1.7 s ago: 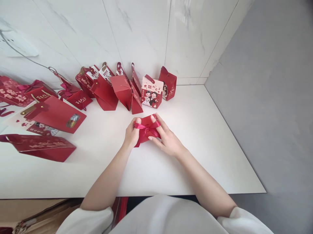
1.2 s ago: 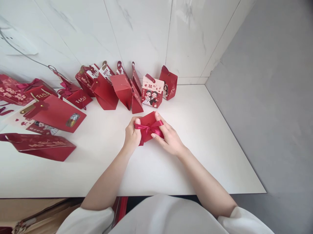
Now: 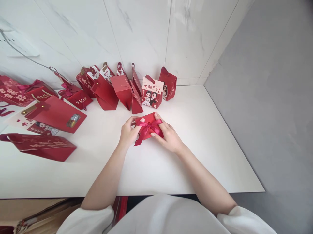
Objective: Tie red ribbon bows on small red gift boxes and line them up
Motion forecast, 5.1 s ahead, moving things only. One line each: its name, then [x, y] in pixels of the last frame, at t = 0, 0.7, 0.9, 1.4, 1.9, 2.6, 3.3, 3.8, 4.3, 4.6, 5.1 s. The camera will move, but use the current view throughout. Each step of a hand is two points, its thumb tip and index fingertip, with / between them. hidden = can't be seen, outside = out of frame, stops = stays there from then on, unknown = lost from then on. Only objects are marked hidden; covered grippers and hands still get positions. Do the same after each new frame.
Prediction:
left hand: [144, 120]/[143, 120] [142, 122]/[142, 121] [139, 125]/[134, 131] [148, 134]/[143, 139] [145, 135]/[139, 139] [141, 123]/[142, 122] [157, 136]/[150, 119] [151, 133]/[149, 113] stops
right hand: [152, 134]/[155, 114] [156, 129]/[154, 118] [156, 130]/[153, 123] [152, 132]/[150, 122] [152, 132]/[149, 124] [159, 126]/[158, 121] [155, 129]/[156, 116] [153, 132]/[157, 113] [152, 141]/[161, 111] [153, 140]/[161, 110] [153, 137]/[161, 110]

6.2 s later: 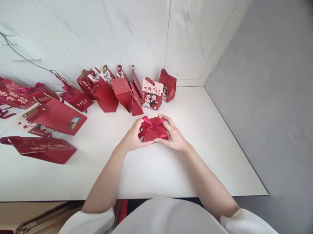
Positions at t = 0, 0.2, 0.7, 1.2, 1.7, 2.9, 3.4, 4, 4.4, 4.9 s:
small red gift box with ribbon bow: [154, 129] [154, 129] [154, 128] [155, 127] [152, 128] [147, 130] [147, 131] [148, 131] [148, 134] [149, 135]
left hand: [154, 142]/[150, 118] [153, 141]/[149, 118] [153, 141]/[148, 116] [154, 141]/[146, 114] [152, 140]/[148, 119] [148, 126]/[142, 119] [149, 126]/[142, 118] [140, 122]/[139, 118] [142, 127]/[141, 119] [142, 130]/[143, 123]
right hand: [155, 142]/[159, 114] [155, 142]/[159, 114] [156, 141]/[161, 113] [156, 141]/[162, 111] [154, 138]/[154, 118] [154, 142]/[156, 149] [156, 145]/[158, 152] [161, 128]/[157, 128] [155, 136]/[150, 126] [156, 134]/[151, 127]

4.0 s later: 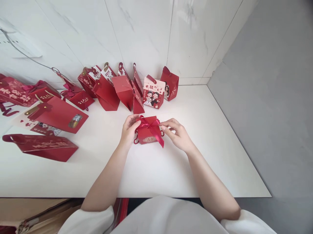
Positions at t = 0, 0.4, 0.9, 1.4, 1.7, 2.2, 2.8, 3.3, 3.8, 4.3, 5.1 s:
small red gift box with ribbon bow: [149, 130] [149, 133] [150, 135] [151, 135] [150, 136] [149, 135] [148, 135] [148, 136] [152, 145] stops
left hand: [141, 121]/[140, 117] [143, 126]/[143, 118] [143, 129]/[144, 122] [142, 126]/[144, 124] [142, 125]/[143, 123] [142, 126]/[142, 127] [146, 131]/[143, 131] [146, 131]/[143, 132] [153, 144]/[151, 142] [149, 135]/[150, 136] [154, 144]/[151, 145]
right hand: [162, 127]/[158, 127] [156, 136]/[152, 125] [157, 134]/[152, 126] [163, 127]/[159, 123] [141, 157]/[140, 155] [145, 148]/[142, 150] [146, 148]/[145, 152] [144, 152]/[145, 155] [164, 128]/[161, 133] [157, 132]/[158, 142] [158, 133]/[162, 141]

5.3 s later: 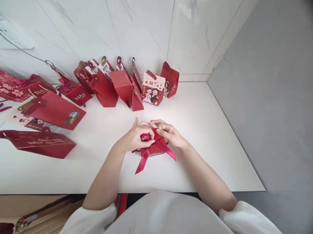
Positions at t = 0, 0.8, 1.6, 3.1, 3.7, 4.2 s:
left hand: [154, 141]/[151, 142] [153, 143]/[150, 141] [152, 144]/[149, 142] [148, 134]/[149, 135] [151, 140]/[150, 140] [151, 140]/[148, 142]
right hand: [157, 130]/[162, 138] [167, 155]/[167, 158] [172, 159]/[169, 160] [158, 134]/[163, 143] [160, 135]/[160, 143] [162, 136]/[169, 143]

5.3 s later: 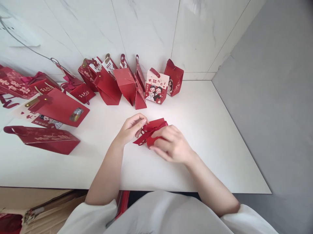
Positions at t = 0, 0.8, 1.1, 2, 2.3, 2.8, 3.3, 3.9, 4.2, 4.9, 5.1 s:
small red gift box with ribbon bow: [155, 133] [156, 132] [155, 132] [154, 134] [155, 134] [155, 134] [156, 135] [156, 134] [156, 134] [156, 135] [161, 143]
left hand: [146, 120]/[147, 125] [148, 121]/[146, 123] [148, 123]/[146, 124] [151, 141]/[151, 125] [150, 136]/[151, 123] [152, 128]/[149, 129] [152, 127]/[150, 136] [151, 126]/[145, 135] [151, 126]/[147, 135] [150, 119]/[150, 133] [153, 125]/[150, 138]
right hand: [154, 147]/[156, 148] [142, 154]/[141, 150] [145, 153]/[135, 143] [167, 141]/[159, 147] [170, 121]/[167, 122] [163, 131]/[166, 136] [164, 127]/[165, 136] [166, 127]/[168, 137] [167, 127]/[169, 136] [170, 119]/[170, 134] [171, 120]/[174, 134]

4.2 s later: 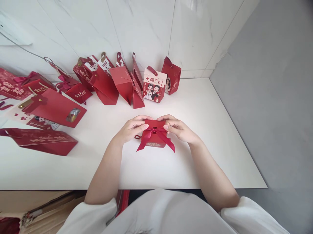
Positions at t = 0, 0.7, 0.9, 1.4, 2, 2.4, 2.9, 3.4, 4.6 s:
small red gift box with ribbon bow: [154, 133] [154, 135] [159, 142] [158, 142] [161, 135] [158, 119] [159, 114] [152, 114] [155, 115]
left hand: [149, 125]/[145, 135] [147, 118]/[148, 132] [151, 124]/[148, 137] [146, 122]/[147, 123] [152, 140]/[157, 125] [142, 116]/[148, 111] [153, 131]/[149, 107] [142, 113]/[147, 110] unknown
right hand: [164, 126]/[167, 135] [168, 118]/[168, 133] [169, 119]/[172, 133] [174, 114]/[171, 119] [168, 146]/[160, 116] [162, 127]/[173, 100] [161, 128]/[176, 99] [163, 117]/[161, 106] [165, 117]/[162, 108]

